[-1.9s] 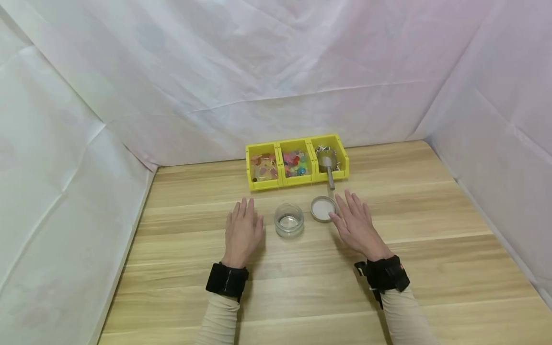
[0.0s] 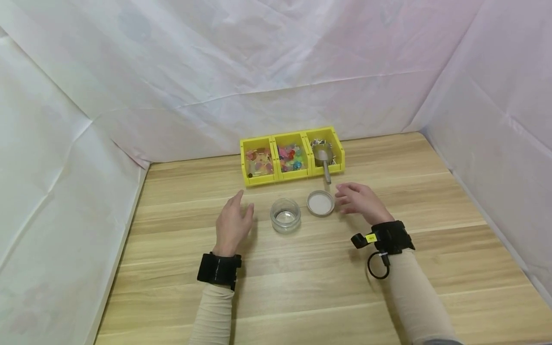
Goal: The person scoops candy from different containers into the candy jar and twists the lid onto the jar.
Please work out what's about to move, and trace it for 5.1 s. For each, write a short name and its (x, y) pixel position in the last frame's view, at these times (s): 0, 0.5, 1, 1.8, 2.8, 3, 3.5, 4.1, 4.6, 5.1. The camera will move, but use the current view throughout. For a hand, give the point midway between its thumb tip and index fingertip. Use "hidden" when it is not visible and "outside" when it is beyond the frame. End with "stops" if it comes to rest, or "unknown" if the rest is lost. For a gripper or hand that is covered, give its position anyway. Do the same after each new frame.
metal scoop: (323, 157) (323, 157) (323, 157) (323, 157) (322, 157) (323, 157) (324, 155) (312, 159) (307, 164) (301, 168)
left hand: (246, 198) (245, 196) (243, 196) (241, 197) (242, 198) (243, 198) (245, 198) (248, 197) (272, 202) (283, 213)
right hand: (338, 187) (336, 180) (334, 173) (323, 169) (321, 165) (322, 165) (323, 166) (315, 171) (310, 177) (305, 183)

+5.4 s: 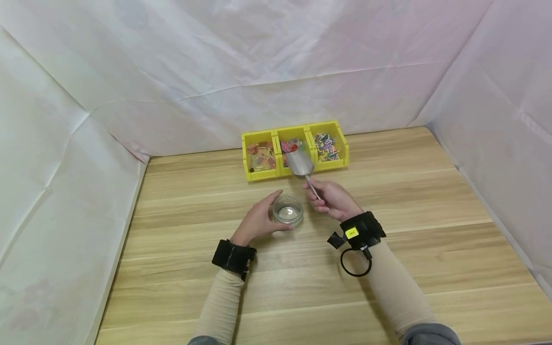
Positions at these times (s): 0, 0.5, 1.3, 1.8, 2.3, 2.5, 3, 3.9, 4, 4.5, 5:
metal scoop: (302, 168) (298, 175) (289, 178) (285, 180) (282, 180) (281, 179) (276, 178) (272, 173) (272, 172) stops
small clear glass jar: (287, 212) (287, 211) (283, 220) (280, 221) stops
left hand: (287, 209) (290, 211) (285, 220) (281, 222) (265, 201) (250, 188) (243, 171) (246, 163) stops
right hand: (307, 184) (304, 190) (298, 193) (293, 194) (291, 194) (290, 194) (286, 193) (280, 186) (280, 185) (276, 184) (275, 181)

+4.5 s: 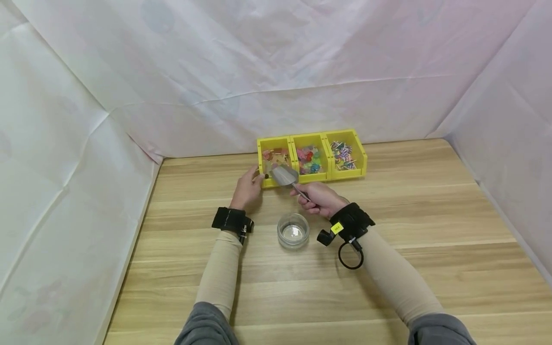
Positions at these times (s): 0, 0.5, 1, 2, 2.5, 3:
metal scoop: (287, 178) (286, 176) (284, 176) (281, 173) (281, 172) (277, 173)
right hand: (293, 191) (292, 188) (287, 186) (283, 183) (282, 180) (277, 178)

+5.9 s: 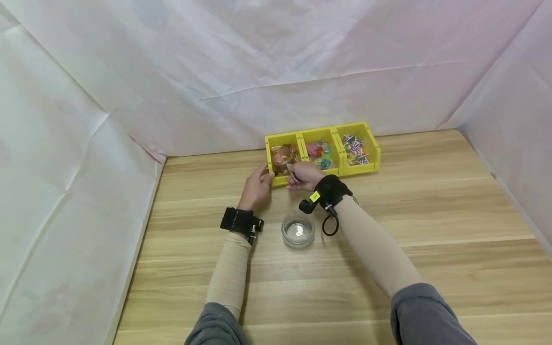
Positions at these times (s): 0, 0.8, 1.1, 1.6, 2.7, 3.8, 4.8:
metal scoop: (286, 161) (287, 163) (287, 163) (290, 165) (294, 166) (295, 174) (308, 187)
right hand: (286, 170) (291, 173) (291, 173) (295, 176) (300, 179) (302, 189) (318, 202)

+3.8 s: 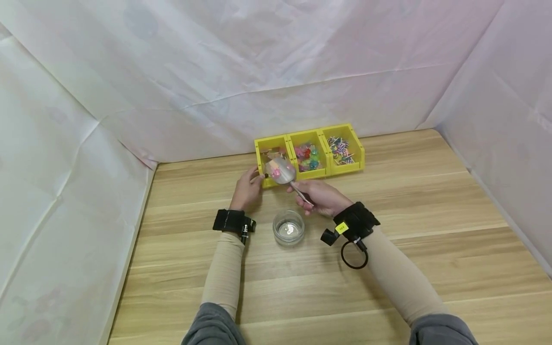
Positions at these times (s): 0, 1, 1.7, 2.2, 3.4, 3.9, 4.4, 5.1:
metal scoop: (284, 174) (296, 186) (301, 191) (304, 193) (314, 204) (313, 210) (312, 216) (312, 223)
left hand: (261, 169) (260, 169) (256, 178) (255, 186) (273, 214) (274, 221) (277, 227) (285, 228)
right hand: (291, 189) (307, 200) (312, 207) (315, 210) (328, 222) (329, 229) (330, 234) (328, 241)

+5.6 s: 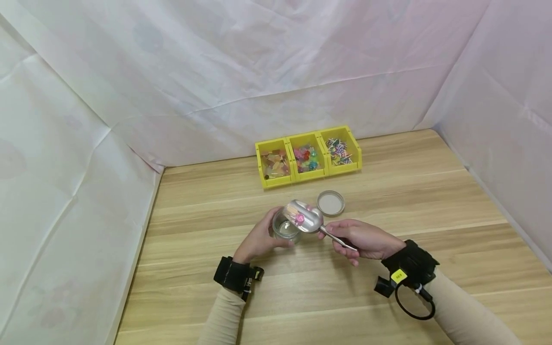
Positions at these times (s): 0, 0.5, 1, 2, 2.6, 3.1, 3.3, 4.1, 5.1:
metal scoop: (308, 219) (308, 218) (305, 215) (302, 212) stops
small clear glass jar: (286, 224) (283, 220) (280, 214) stops
left hand: (290, 227) (288, 222) (285, 215) stops
right hand: (324, 237) (323, 235) (320, 231) (317, 228) stops

